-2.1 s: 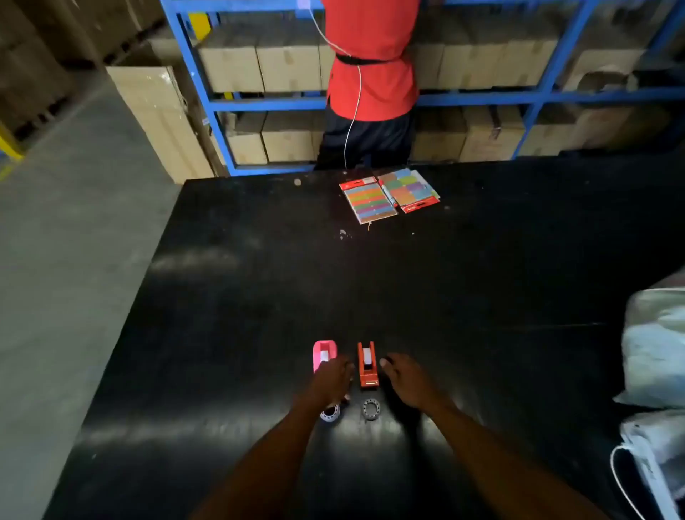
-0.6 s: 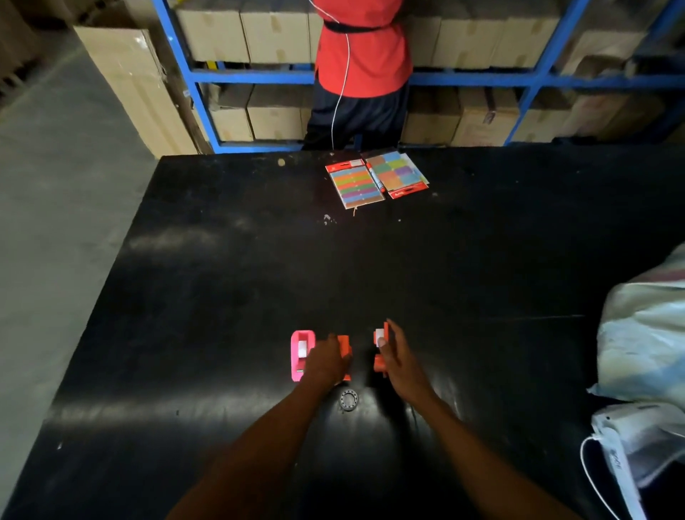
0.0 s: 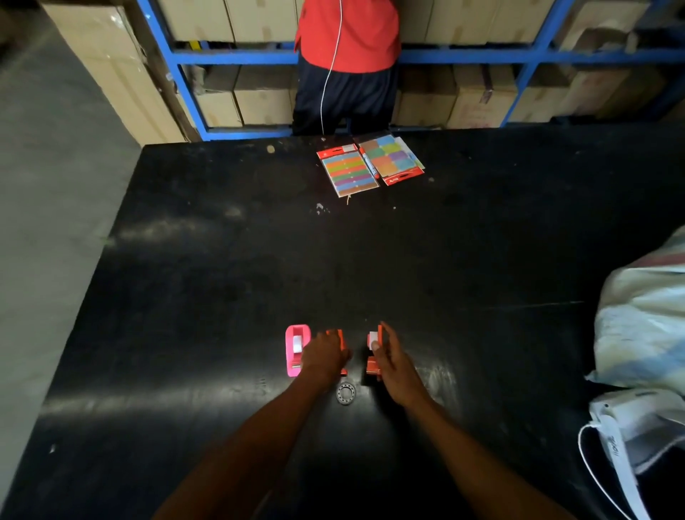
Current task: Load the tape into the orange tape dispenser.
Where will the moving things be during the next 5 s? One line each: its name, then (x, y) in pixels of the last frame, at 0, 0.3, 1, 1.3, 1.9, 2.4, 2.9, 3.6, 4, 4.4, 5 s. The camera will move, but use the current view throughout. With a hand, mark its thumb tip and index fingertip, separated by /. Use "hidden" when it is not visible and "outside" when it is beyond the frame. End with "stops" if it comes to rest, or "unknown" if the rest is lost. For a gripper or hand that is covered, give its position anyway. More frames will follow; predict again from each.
orange tape dispenser body: (376, 352) (381, 357) (425, 360) (431, 359) (406, 365) (409, 375) (392, 380) (396, 377) (394, 377) (392, 378) (382, 389)
orange dispenser side half: (340, 350) (343, 367) stops
clear tape roll with patterned core: (346, 392) (346, 392) (346, 392) (346, 392) (346, 390) (347, 390) (362, 374) (355, 364) (357, 366) (361, 375) (358, 378)
thin white tape roll: (372, 340) (378, 344) (378, 371) (387, 376) stops
left hand: (348, 346)/(334, 337) (370, 335)/(370, 340) (382, 382)/(380, 373) (388, 380)/(387, 369) (356, 394)/(351, 378) (356, 405)/(349, 374) (370, 390)/(376, 380) (366, 397)/(364, 369) (369, 394)/(363, 372) (382, 392)/(374, 382) (374, 390)/(365, 388)
right hand: (373, 340)/(380, 321) (385, 345)/(383, 327) (432, 349)/(432, 329) (437, 348)/(436, 330) (412, 355)/(410, 337) (414, 365)/(411, 346) (395, 370)/(392, 350) (400, 367)/(397, 348) (399, 367)/(395, 348) (393, 368)/(388, 346) (380, 383)/(370, 360)

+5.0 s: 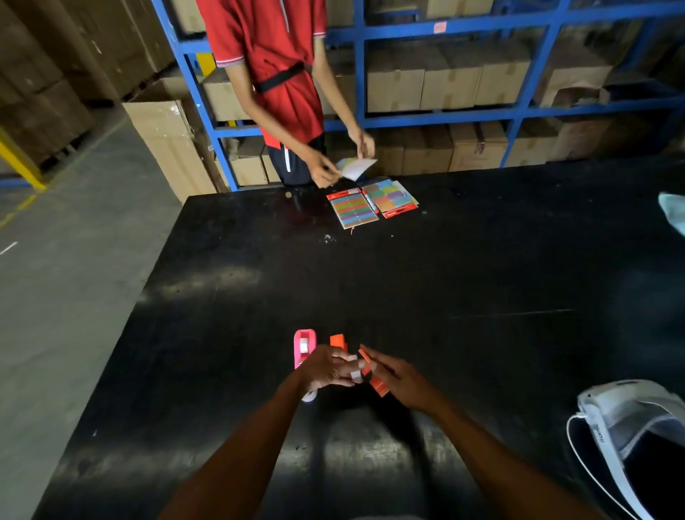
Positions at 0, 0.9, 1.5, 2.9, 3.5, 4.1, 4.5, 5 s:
orange tape dispenser body: (374, 372) (370, 361) (378, 346) (371, 339) (361, 330) (360, 331) (356, 329) (351, 330)
orange dispenser side half: (338, 343) (338, 343) (340, 348) (356, 338) (350, 330) (349, 329) (346, 328) (341, 329)
clear tape roll with patterned core: (355, 370) (365, 348) (374, 332) (364, 326) (355, 317) (354, 317) (350, 314) (345, 316)
left hand: (363, 367)/(357, 368) (365, 335)/(369, 356) (346, 350)/(333, 339) (361, 334)/(358, 317) (356, 328)/(352, 309) (352, 324)/(353, 310) (347, 319)/(348, 307) (344, 322)/(343, 309)
right hand: (370, 363)/(362, 347) (370, 355)/(370, 338) (379, 341)/(379, 322) (369, 330)/(369, 312) (359, 323)/(359, 305) (363, 332)/(355, 304) (353, 320)/(351, 315) (349, 326)/(349, 324)

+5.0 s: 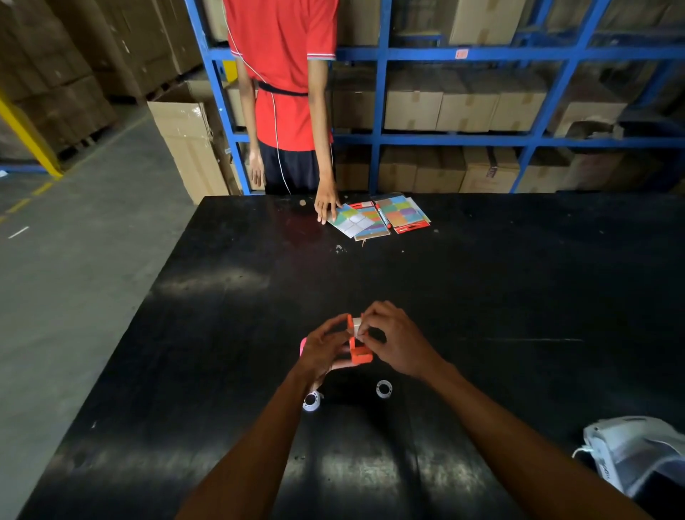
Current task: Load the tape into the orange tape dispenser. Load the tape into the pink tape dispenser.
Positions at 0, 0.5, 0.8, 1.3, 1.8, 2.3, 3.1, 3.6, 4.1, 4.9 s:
orange tape dispenser body: (361, 342) (357, 335) (358, 339) (363, 352) (361, 371) (362, 369) (369, 357) stops
orange dispenser side half: (352, 340) (349, 335) (349, 339) (354, 352) (355, 372) (356, 370) (363, 355) stops
clear tape roll with patterned core: (358, 327) (354, 323) (355, 327) (360, 337) (358, 355) (359, 354) stops
thin white tape roll: (310, 352) (310, 352) (310, 352) (310, 352) (310, 352) (310, 352) (309, 351) (311, 351) (307, 351) (304, 377)
small clear tape spindle: hidden hidden hidden hidden hidden hidden hidden hidden (304, 349) (292, 377)
left hand: (355, 334)/(354, 320) (351, 327)/(351, 314) (353, 332)/(352, 319) (356, 341)/(354, 327) (350, 364)/(352, 361) (345, 354)/(351, 351) (299, 385)/(298, 335) (305, 379)/(306, 335) (292, 355)/(296, 339) (287, 374)/(294, 377)
right hand: (361, 338)/(361, 336) (359, 364)/(361, 362) (361, 363)/(364, 364) (369, 341)/(369, 336) (364, 356)/(361, 351) (368, 352)/(363, 353) (308, 353)/(309, 343) (307, 357)/(306, 349) (305, 357)/(309, 351) (299, 386)/(298, 387)

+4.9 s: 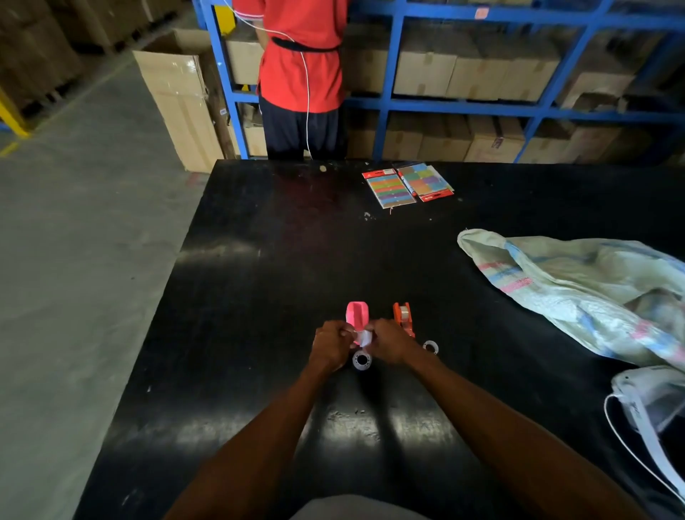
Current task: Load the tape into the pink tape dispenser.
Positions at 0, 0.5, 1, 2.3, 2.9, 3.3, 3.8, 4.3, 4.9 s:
clear tape roll with patterned core: (362, 360) (362, 360) (361, 360) (350, 335) (351, 333) (359, 322) (361, 312) stops
thin white tape roll: (364, 338) (382, 367) hidden hidden hidden (386, 366) stops
small clear tape spindle: (354, 338) (343, 333) (340, 332) (343, 335) (347, 333) (356, 323) (361, 311) hidden hidden
left hand: (349, 336)/(352, 339) (337, 334)/(341, 333) (336, 332)/(339, 331) (341, 338)/(348, 336) (343, 337)/(348, 335) (347, 327)/(354, 327) (343, 321)/(341, 310) (357, 320)/(354, 306) (357, 321)/(353, 304)
right hand: (364, 346)/(365, 347) (381, 372)/(384, 353) (352, 371)/(365, 343) (348, 346)/(347, 321) (350, 345)/(349, 323) (362, 332)/(357, 314) (362, 318)/(359, 302) (357, 318)/(358, 308) (357, 316)/(357, 310)

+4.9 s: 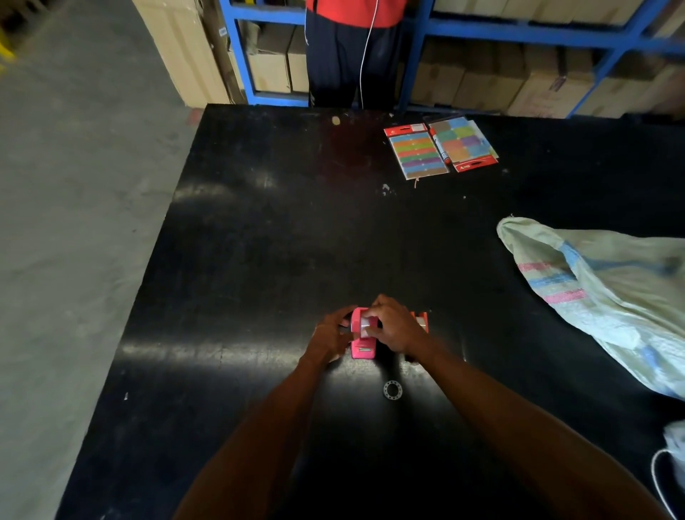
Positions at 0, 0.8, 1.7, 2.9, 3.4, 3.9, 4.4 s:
thin white tape roll: (447, 370) (447, 370) (447, 370) (355, 363) (328, 332) stops
thin white tape roll: (393, 390) (393, 390) (393, 390) (313, 344) (300, 334) (305, 329) (306, 329)
left hand: (363, 337)/(359, 312) (359, 338)/(356, 313) (348, 347)/(338, 319) (317, 357)/(313, 341) (300, 344)/(301, 327) (306, 337)/(306, 320) (308, 336)/(308, 317)
right hand: (363, 331)/(364, 321) (364, 357)/(364, 361) (409, 389)/(406, 387) (360, 375)/(354, 355) (335, 340)/(327, 325) (336, 334)/(334, 322) (338, 342)/(332, 320)

